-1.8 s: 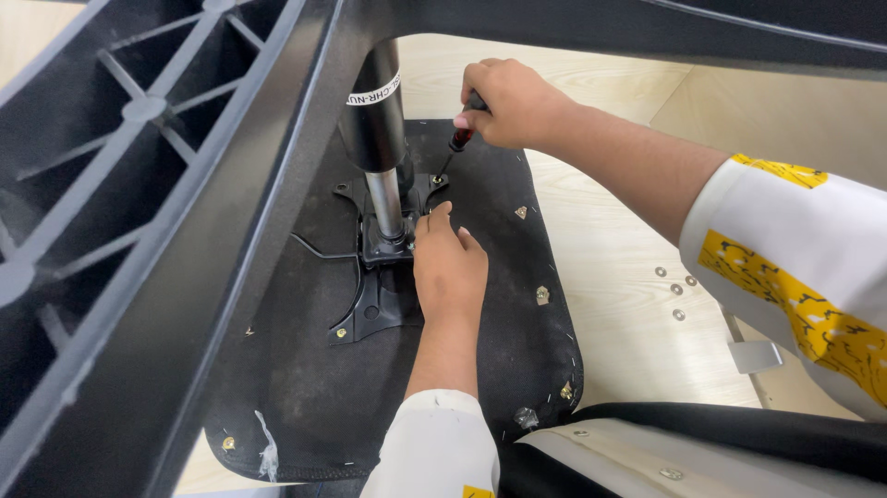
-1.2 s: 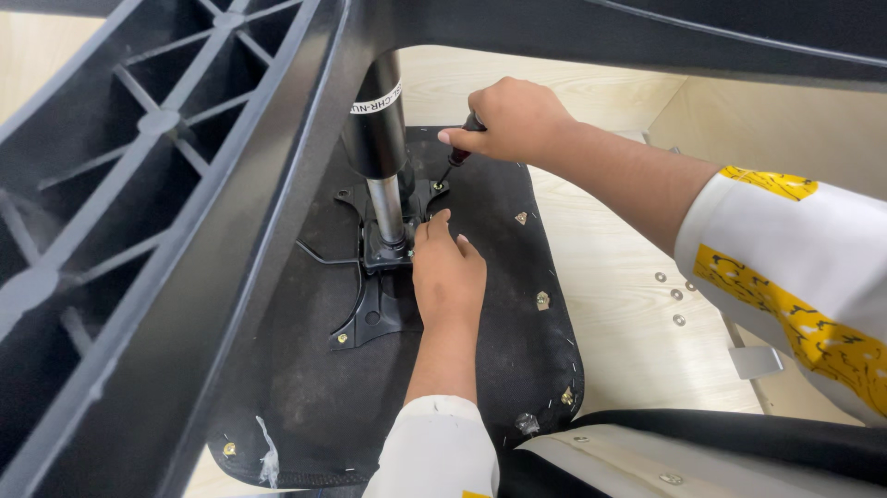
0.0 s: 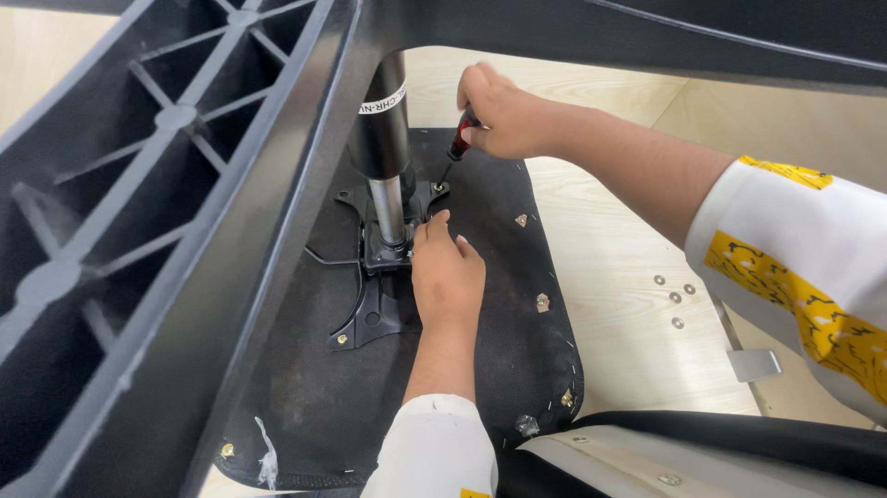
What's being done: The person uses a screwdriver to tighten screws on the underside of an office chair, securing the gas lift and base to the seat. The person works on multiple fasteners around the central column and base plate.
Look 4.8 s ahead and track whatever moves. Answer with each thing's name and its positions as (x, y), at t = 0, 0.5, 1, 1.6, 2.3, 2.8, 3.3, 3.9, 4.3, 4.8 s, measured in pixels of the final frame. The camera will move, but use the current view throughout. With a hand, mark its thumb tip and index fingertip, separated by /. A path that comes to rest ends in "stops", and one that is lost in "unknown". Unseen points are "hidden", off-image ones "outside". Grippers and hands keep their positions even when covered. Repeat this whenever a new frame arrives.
left hand: (456, 239)/(442, 214) (456, 239)/(440, 214) (453, 238)/(435, 212) (453, 243)/(437, 218) (450, 244)/(434, 219) (449, 245)/(433, 222) stops
right hand: (460, 134)/(466, 100) (447, 135)/(453, 113) (457, 138)/(489, 132) (451, 149)/(452, 112) (470, 139)/(494, 148) (475, 130)/(485, 134) (469, 132)/(481, 134) (452, 148)/(465, 144) (460, 139)/(472, 135) (460, 130)/(478, 112)

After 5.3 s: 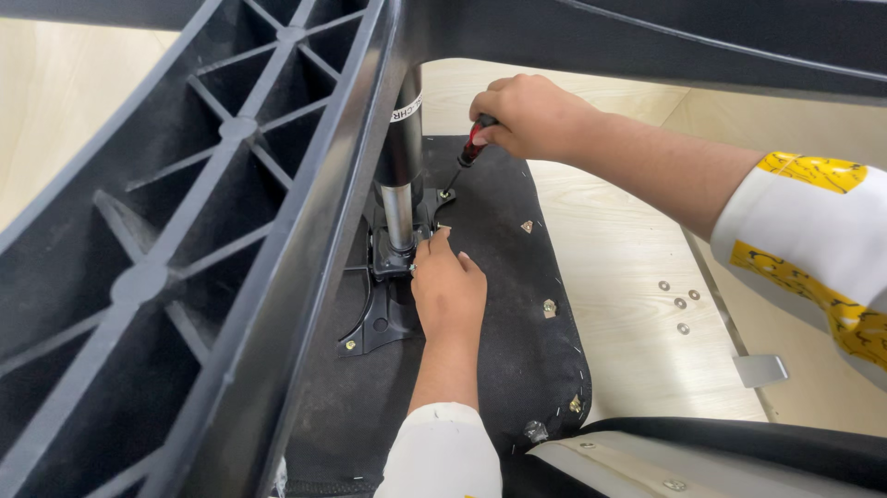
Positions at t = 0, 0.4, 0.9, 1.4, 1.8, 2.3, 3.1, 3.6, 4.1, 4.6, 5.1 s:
right hand: (474, 144)/(480, 123) (474, 142)/(497, 130) (476, 142)/(492, 124) (475, 161)/(471, 139) (456, 151)/(486, 135) (487, 158)/(485, 133) (492, 167)/(491, 143) (471, 156)/(499, 150) (485, 162)/(489, 143) (452, 138)/(478, 143) (480, 173)/(477, 157)

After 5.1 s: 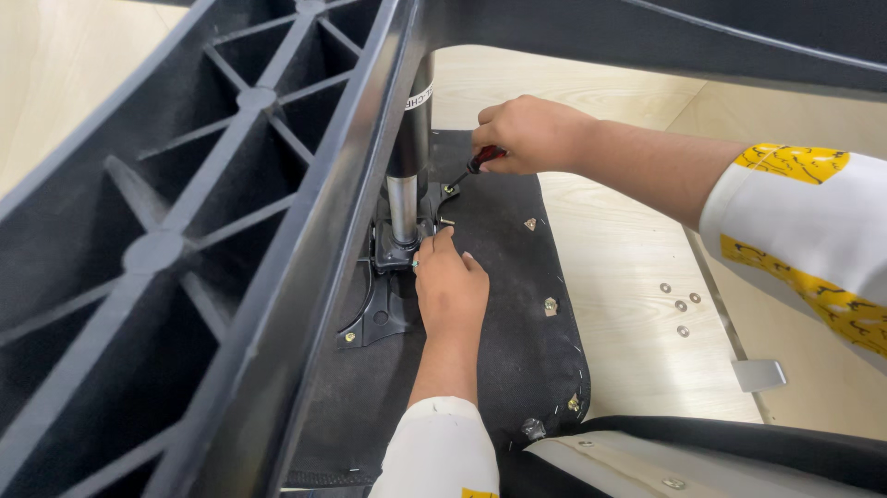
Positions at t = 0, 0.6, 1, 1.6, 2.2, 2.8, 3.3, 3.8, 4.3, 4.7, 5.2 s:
red and black screwdriver: (481, 159) (479, 156) (472, 145) (472, 155) (471, 142) (477, 143) (472, 150) (466, 158) (467, 147) (451, 161) (462, 150)
right hand: (489, 172)/(486, 155) (482, 166)/(484, 150) (478, 158)/(475, 144) (474, 145)/(490, 142) (481, 153)/(477, 142) (480, 155)/(478, 140) (446, 151)/(444, 146) (477, 165)/(465, 160) (474, 156)/(465, 147) (456, 133)/(458, 130) (467, 160)/(466, 143)

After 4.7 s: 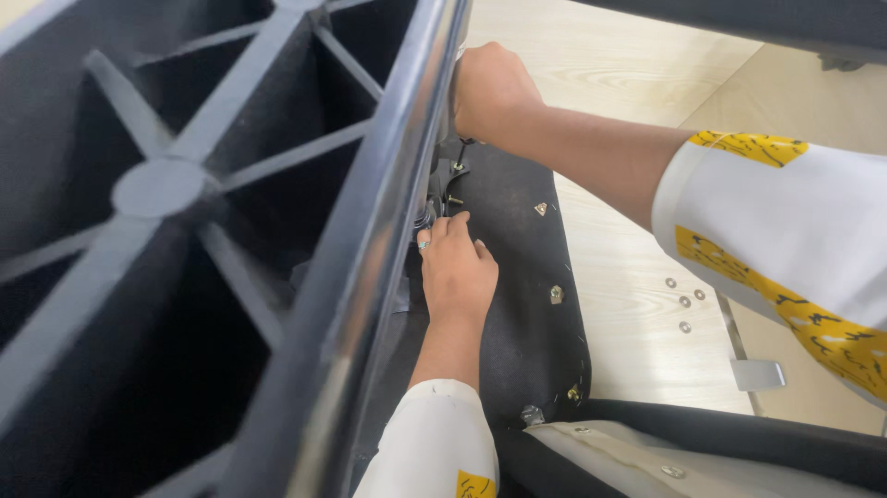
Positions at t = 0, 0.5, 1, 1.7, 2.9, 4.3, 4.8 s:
red and black screwdriver: (464, 142) (477, 131) (480, 123) (484, 105) (470, 125) (479, 126) (482, 130)
left hand: (476, 244)/(461, 217) (475, 247)/(462, 219) (471, 248)/(460, 220) (471, 247)/(461, 219) (469, 246)/(459, 219) (466, 246)/(459, 219) (462, 270)/(465, 237)
right hand: (472, 113)/(474, 110) (482, 143)/(482, 124) (490, 135)/(479, 124) (491, 122)/(482, 107) (478, 138)/(473, 132) (483, 126)/(495, 110) (494, 141)/(489, 125)

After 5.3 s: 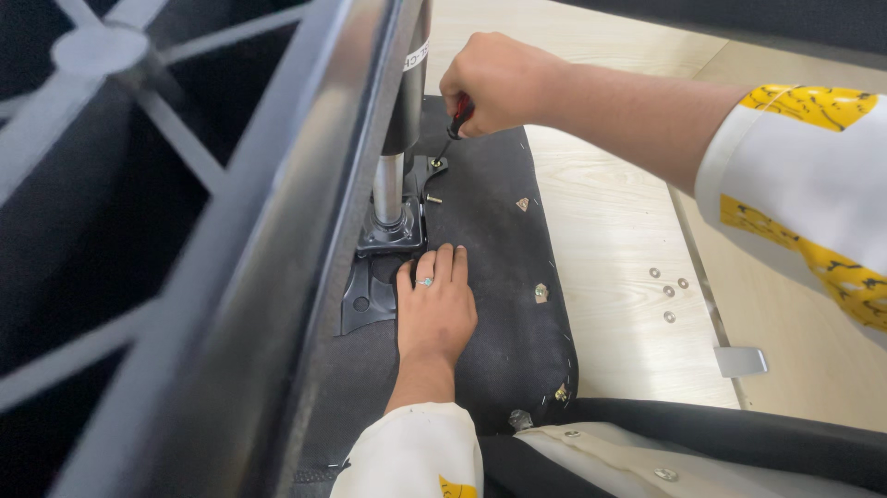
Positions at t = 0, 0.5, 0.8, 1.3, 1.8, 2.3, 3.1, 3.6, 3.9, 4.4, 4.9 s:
red and black screwdriver: (459, 118) (450, 131) (449, 137) (482, 120) (463, 121) (444, 116) (470, 115) (459, 116) (469, 110) (428, 125) (472, 127)
right hand: (470, 129)/(463, 111) (459, 128)/(457, 110) (456, 124)/(468, 108) (487, 138)/(483, 117) (474, 134)/(467, 119) (455, 128)/(450, 109) (474, 136)/(470, 114) (466, 133)/(462, 118) (469, 127)/(478, 104) (444, 117)/(436, 117) (472, 124)/(500, 116)

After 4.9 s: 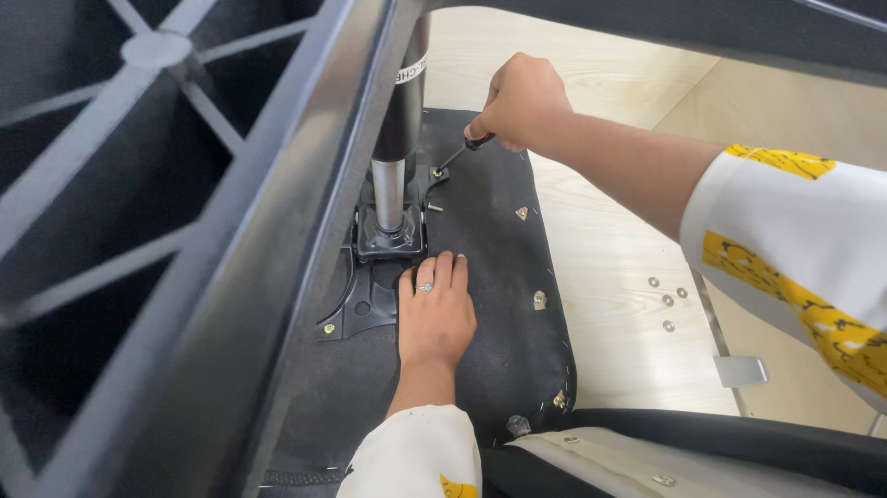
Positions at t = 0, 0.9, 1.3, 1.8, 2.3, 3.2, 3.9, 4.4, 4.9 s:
red and black screwdriver: (474, 141) (465, 128) (475, 125) (482, 132) (470, 147) (498, 225) (485, 292) (485, 292) hidden
left hand: (462, 291)/(458, 256) (461, 292)/(457, 259) (463, 292)/(459, 258) (464, 291)/(460, 256) (466, 292)/(462, 257) (472, 297)/(464, 264) (424, 334)/(394, 294) (410, 349)/(362, 310) (398, 357)/(373, 318)
right hand: (474, 138)/(501, 130) (474, 141)/(457, 130) (479, 141)/(477, 117) (481, 148)/(495, 125) (473, 146)/(498, 139) (497, 236)/(501, 234) (454, 237)/(460, 212) (434, 233)/(420, 215) (436, 228)/(430, 211)

